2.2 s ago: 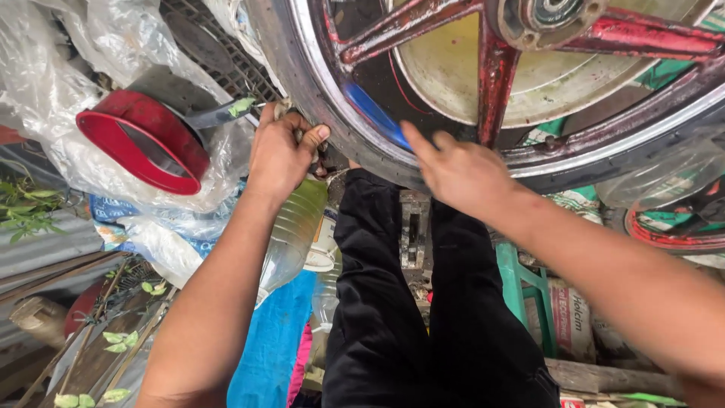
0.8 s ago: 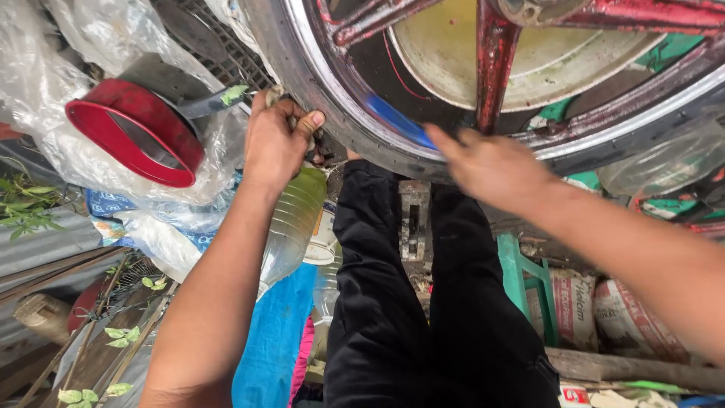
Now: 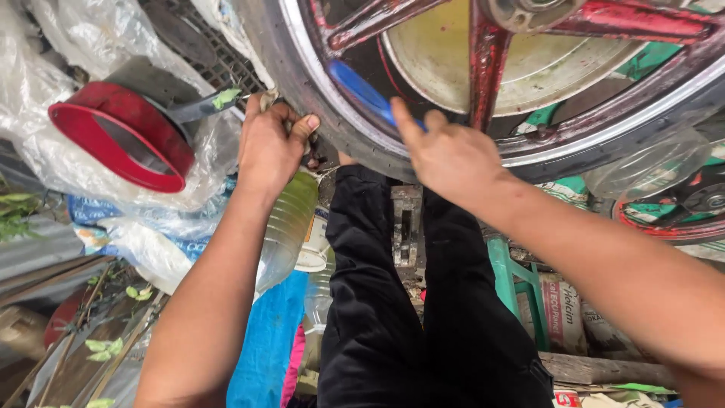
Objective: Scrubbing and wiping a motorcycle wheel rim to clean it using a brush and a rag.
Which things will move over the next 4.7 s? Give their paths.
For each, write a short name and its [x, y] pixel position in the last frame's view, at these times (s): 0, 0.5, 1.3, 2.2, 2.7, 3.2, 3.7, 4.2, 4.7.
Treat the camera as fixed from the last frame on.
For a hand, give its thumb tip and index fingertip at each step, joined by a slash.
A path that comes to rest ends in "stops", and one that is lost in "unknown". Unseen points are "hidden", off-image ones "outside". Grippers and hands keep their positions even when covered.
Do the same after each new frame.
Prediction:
blue scrub brush: [365, 93] [378, 103] [371, 100] [341, 70] [319, 14] [322, 28] [326, 41] [329, 42] [343, 78]
dirty rag: [290, 125] [291, 120] [288, 120] [288, 129] [291, 127] [293, 133] [293, 131] [290, 126] [261, 127]
motorcycle wheel with red spokes: [521, 28] [524, 32] [519, 33] [504, 29] [512, 13] [512, 9] [515, 1] [507, 4] outside
left hand: [312, 118]/[300, 129] [314, 115]/[300, 129] [316, 116]/[300, 128] [312, 114]/[295, 124] [313, 117]/[292, 126] [312, 118]/[293, 126] [312, 116]/[292, 123] [314, 116]/[291, 127] [291, 94]/[274, 107]
right hand: [426, 145]/[400, 103] [434, 147]/[409, 113] [431, 145]/[407, 114] [391, 133]/[376, 91] [359, 99]/[351, 52] [350, 103]/[365, 88] [362, 109]/[370, 94] [362, 114]/[367, 105] [371, 135]/[374, 112]

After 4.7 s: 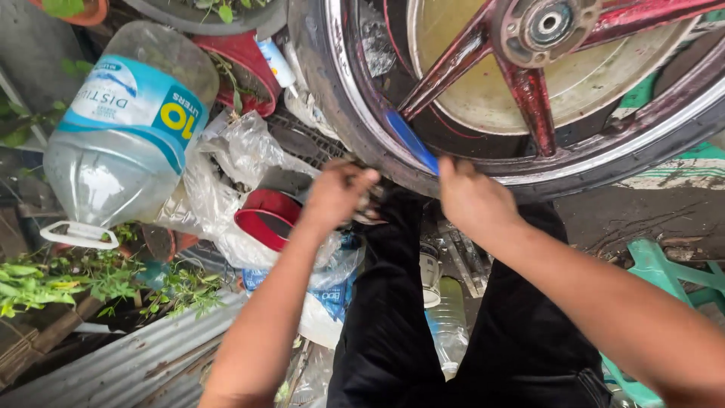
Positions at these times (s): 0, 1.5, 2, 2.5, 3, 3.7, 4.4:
blue scrub brush: [413, 143] [382, 99] [359, 49] [374, 47] [371, 93] [397, 123] [361, 23]
dirty rag: [362, 195] [309, 108] [311, 113] stops
left hand: [378, 167]/[368, 178] [338, 98]/[313, 109] [340, 95]/[312, 115] [339, 97]/[313, 119] [336, 97]/[320, 114] [334, 103]/[317, 114] [333, 105]/[313, 115]
right hand: [447, 178]/[445, 160] [407, 153]/[410, 137] [384, 116]/[387, 102] [390, 101]/[399, 92] [391, 137]/[397, 103] [407, 159]/[411, 153] [366, 83]/[373, 97]

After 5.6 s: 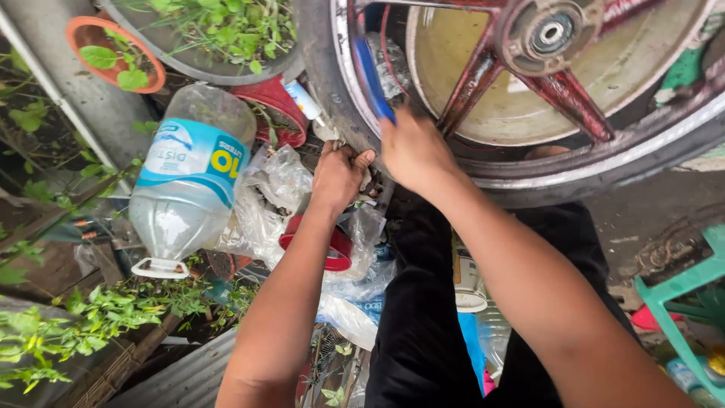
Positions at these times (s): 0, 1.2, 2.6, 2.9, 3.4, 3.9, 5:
blue scrub brush: [373, 82] [422, 135] [425, 137] [392, 95] [418, 129] [433, 136] [383, 79]
dirty rag: [358, 168] [302, 88] [310, 107] [312, 105] [312, 107] [315, 102] [310, 107]
motorcycle wheel with red spokes: [544, 43] [548, 24] [543, 26] [544, 29] [544, 30] [551, 24] [543, 33]
left hand: [373, 149]/[360, 161] [332, 73]/[307, 72] [326, 72]/[307, 85] [329, 72]/[308, 82] [329, 71]/[310, 80] [330, 69]/[309, 80] [328, 72]/[304, 86]
right hand: [388, 127]/[399, 136] [433, 162]/[442, 163] [435, 163]/[446, 168] [409, 131]/[425, 134] [433, 156]/[447, 159] [441, 166]/[459, 168] [408, 128]/[422, 135]

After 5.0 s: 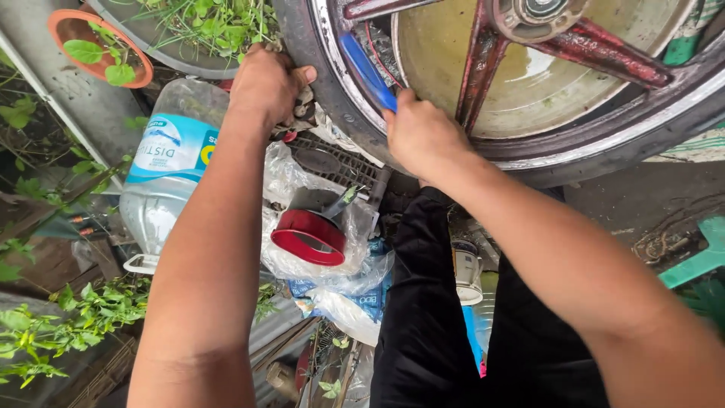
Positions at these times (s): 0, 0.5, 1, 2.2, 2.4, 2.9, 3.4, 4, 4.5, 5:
blue scrub brush: [369, 73] [374, 79] [364, 66] [427, 167] [366, 110] [364, 86] [357, 65] [382, 124] [386, 138] [386, 131]
dirty rag: [299, 102] [302, 97] [302, 104] [354, 182] [356, 183] stops
motorcycle wheel with red spokes: [532, 23] [537, 18] [534, 25] [521, 49] [525, 50] [525, 44] stops
left hand: [315, 66]/[293, 81] [316, 66]/[297, 82] [316, 71]/[293, 87] [359, 153]/[351, 166] [361, 154]/[352, 168] [363, 151]/[354, 166] stops
right hand: [395, 122]/[411, 130] [396, 129]/[411, 130] [387, 117]/[399, 124] [438, 192]/[450, 193] [383, 150]/[402, 149] [379, 137]/[399, 135] [371, 123]/[389, 124] [389, 161]/[406, 161] [393, 168]/[410, 166] [397, 166]/[414, 164]

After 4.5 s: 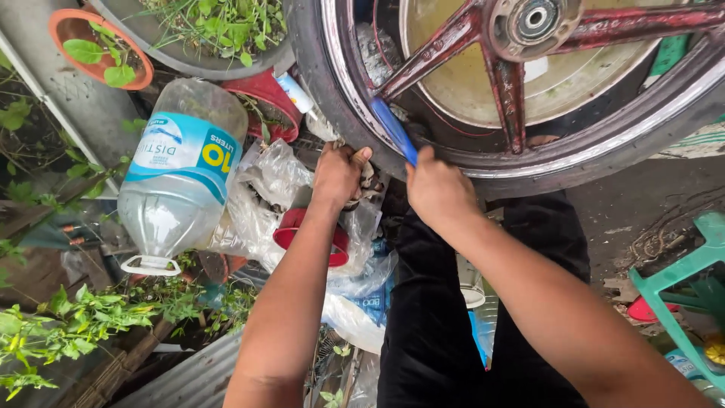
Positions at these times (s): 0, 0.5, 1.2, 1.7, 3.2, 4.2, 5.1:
blue scrub brush: [395, 131] [395, 125] [366, 66] [387, 115] [393, 117] [428, 145] [419, 151]
dirty rag: [362, 177] [366, 176] [368, 179] [370, 182] [379, 184] [293, 71] [329, 135]
left hand: [372, 145]/[363, 162] [374, 147]/[365, 163] [371, 147]/[363, 168] [374, 148]/[366, 170] [372, 151]/[371, 168] [294, 53]/[305, 53] [332, 97]/[331, 121]
right hand: [403, 161]/[419, 160] [406, 160]/[423, 158] [380, 114]/[395, 121] [396, 148]/[406, 158] [421, 151]/[442, 143] [444, 172]/[462, 179] [430, 178]/[443, 186]

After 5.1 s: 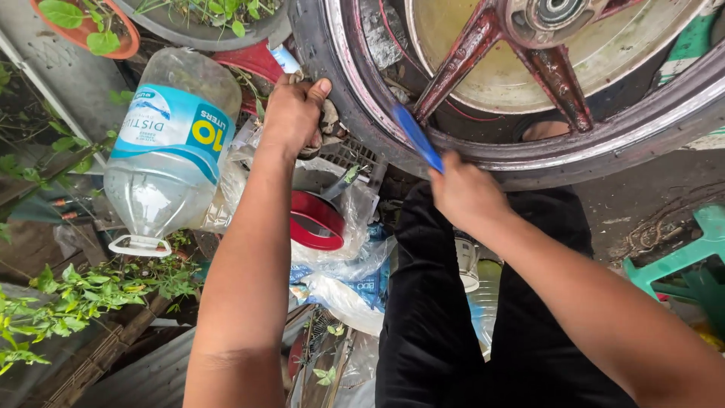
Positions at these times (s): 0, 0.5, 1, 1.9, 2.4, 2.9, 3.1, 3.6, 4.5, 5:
blue scrub brush: [418, 138] [429, 147] [411, 124] [410, 128] [392, 99] [376, 74] [375, 69] [385, 90] [388, 100] [401, 111]
motorcycle wheel with red spokes: [548, 25] [541, 26] [545, 27] [543, 29] [550, 23] [550, 23] [550, 24] [554, 15] stops
left hand: [327, 78]/[327, 103] [325, 74]/[319, 107] [328, 79]/[324, 117] [331, 81]/[321, 112] [334, 79]/[321, 113] [333, 83]/[324, 112] [333, 84]/[326, 115] [336, 84]/[328, 109] [335, 82]/[322, 128] [337, 83]/[330, 113]
right hand: [429, 167]/[442, 176] [434, 168]/[448, 181] [422, 153]/[436, 161] [417, 157]/[430, 168] [401, 131]/[418, 138] [387, 119]/[400, 127] [386, 127]/[398, 134] [389, 136]/[403, 146] [400, 131]/[414, 138] [406, 147]/[429, 145]

